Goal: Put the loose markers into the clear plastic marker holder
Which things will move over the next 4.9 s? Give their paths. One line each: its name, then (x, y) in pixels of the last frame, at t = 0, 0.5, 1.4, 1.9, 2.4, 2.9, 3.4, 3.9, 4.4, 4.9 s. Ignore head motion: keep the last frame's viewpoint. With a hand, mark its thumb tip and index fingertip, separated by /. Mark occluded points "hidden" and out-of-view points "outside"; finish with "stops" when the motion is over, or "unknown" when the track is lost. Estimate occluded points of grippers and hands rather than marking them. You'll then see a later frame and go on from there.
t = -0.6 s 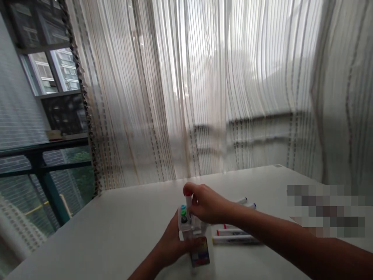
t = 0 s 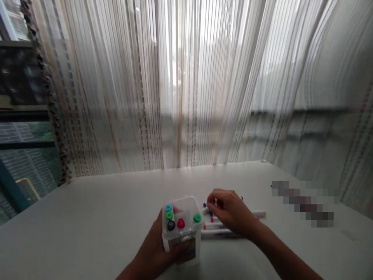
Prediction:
clear plastic marker holder: (183, 233) (184, 233) (173, 224) (174, 223) (174, 222) (174, 222) (173, 222) (174, 222) stops
red-capped marker: (181, 228) (174, 217) (166, 208) (169, 206) (170, 206) (170, 206) (169, 206) (171, 205) (180, 203) (186, 199)
yellow-capped marker: (224, 235) (224, 235) (224, 235) (224, 235) (224, 235) (224, 235) (224, 235) (221, 229) (187, 184) (164, 196)
green-capped marker: (197, 219) (194, 218) (182, 207) (184, 204) (184, 204) (184, 204) (184, 204) (185, 203) (187, 204) (188, 202)
left hand: (185, 240)/(179, 214) (187, 234)/(178, 195) (177, 229)/(173, 211) (176, 228)/(173, 208) (176, 229)/(173, 209) (176, 229)/(173, 209) (176, 228)/(173, 209) (178, 229)/(174, 208) (177, 230)/(174, 206) (177, 230)/(174, 203)
right hand: (207, 201)/(207, 208) (202, 234)/(203, 231) (197, 226)/(198, 226) (197, 223)/(196, 225) (197, 223)/(196, 221) (198, 223)/(198, 219) (198, 223)/(200, 222) (201, 225)/(202, 222) (187, 164)/(187, 161) (166, 177)/(161, 173)

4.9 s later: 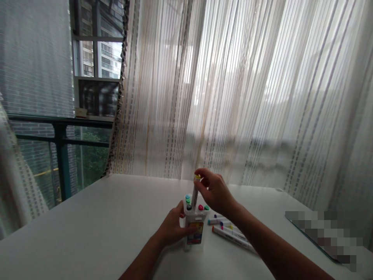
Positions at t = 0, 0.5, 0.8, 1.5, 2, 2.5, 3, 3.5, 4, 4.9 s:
red-capped marker: (200, 210) hidden hidden hidden (195, 205) (194, 204) (196, 203) (201, 207) (206, 211) (206, 210)
yellow-capped marker: (195, 194) (197, 204) (198, 209) (200, 209) (201, 209) (195, 209) stops
orange-capped marker: (233, 239) (233, 239) (233, 239) (233, 239) (233, 239) (233, 239) (233, 239) (233, 239) (234, 244) (190, 189)
green-capped marker: (206, 208) hidden hidden hidden hidden hidden (197, 194) (194, 203) stops
right hand: (197, 181)/(194, 178) (193, 200)/(192, 207) (202, 203)/(198, 204) (193, 198)/(193, 202) (205, 203)/(200, 202) (204, 203)/(197, 204) (197, 193)/(192, 194) (199, 192)/(194, 195) (219, 232)/(217, 234) (200, 172)/(198, 170)

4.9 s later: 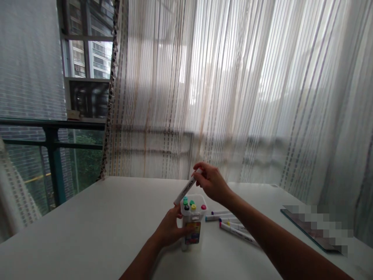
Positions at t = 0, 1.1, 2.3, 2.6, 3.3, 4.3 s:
orange-capped marker: (186, 188) (191, 202) (189, 201) (189, 201) (189, 202) (191, 203)
right hand: (196, 171)/(194, 169) (194, 193)/(190, 198) (193, 197)/(194, 200) (194, 199)/(190, 201) (192, 200)/(190, 203) (193, 201)/(192, 206)

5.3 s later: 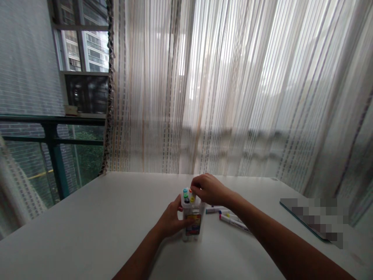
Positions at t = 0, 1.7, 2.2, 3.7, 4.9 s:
green-capped marker: hidden (199, 199) (199, 200) hidden (194, 192)
light-blue-capped marker: (219, 210) hidden (202, 171) (190, 190) (190, 190)

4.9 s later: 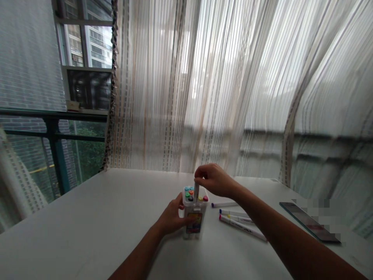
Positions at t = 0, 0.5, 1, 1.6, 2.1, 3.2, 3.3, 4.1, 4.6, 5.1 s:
orange-capped marker: (192, 195) (193, 196) hidden hidden (204, 190) (203, 190) (202, 190) (203, 192) (204, 193) (204, 195)
green-capped marker: (196, 191) (200, 181) (197, 191) (194, 200) stops
purple-capped marker: (226, 205) (226, 205) (226, 205) (226, 205) (226, 205) (216, 162) (211, 165) (196, 180) (193, 188) (193, 190)
right hand: (197, 179)/(196, 182) (204, 158)/(203, 162) (195, 197)/(192, 200) (198, 189)/(196, 197) (212, 186)/(211, 190) (220, 154)/(219, 152) (215, 153)/(214, 149) (197, 169)/(191, 166) (193, 188)/(188, 189) (213, 182)/(210, 186)

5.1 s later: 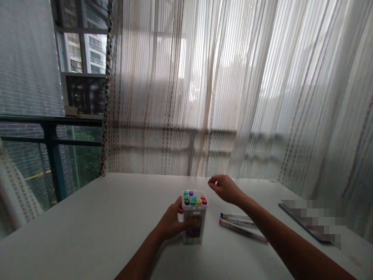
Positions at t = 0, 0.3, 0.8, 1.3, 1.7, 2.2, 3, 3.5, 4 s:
dark-blue-capped marker: (238, 217) (240, 217) (232, 200) (201, 178) (196, 191) (197, 197) stops
right hand: (211, 184)/(208, 189) (230, 213)/(224, 211) (225, 197)/(222, 199) (204, 168)/(204, 167) (196, 184)/(196, 184) (196, 194)/(196, 200) (203, 196)/(195, 199) (203, 195)/(194, 197) (208, 195)/(200, 193)

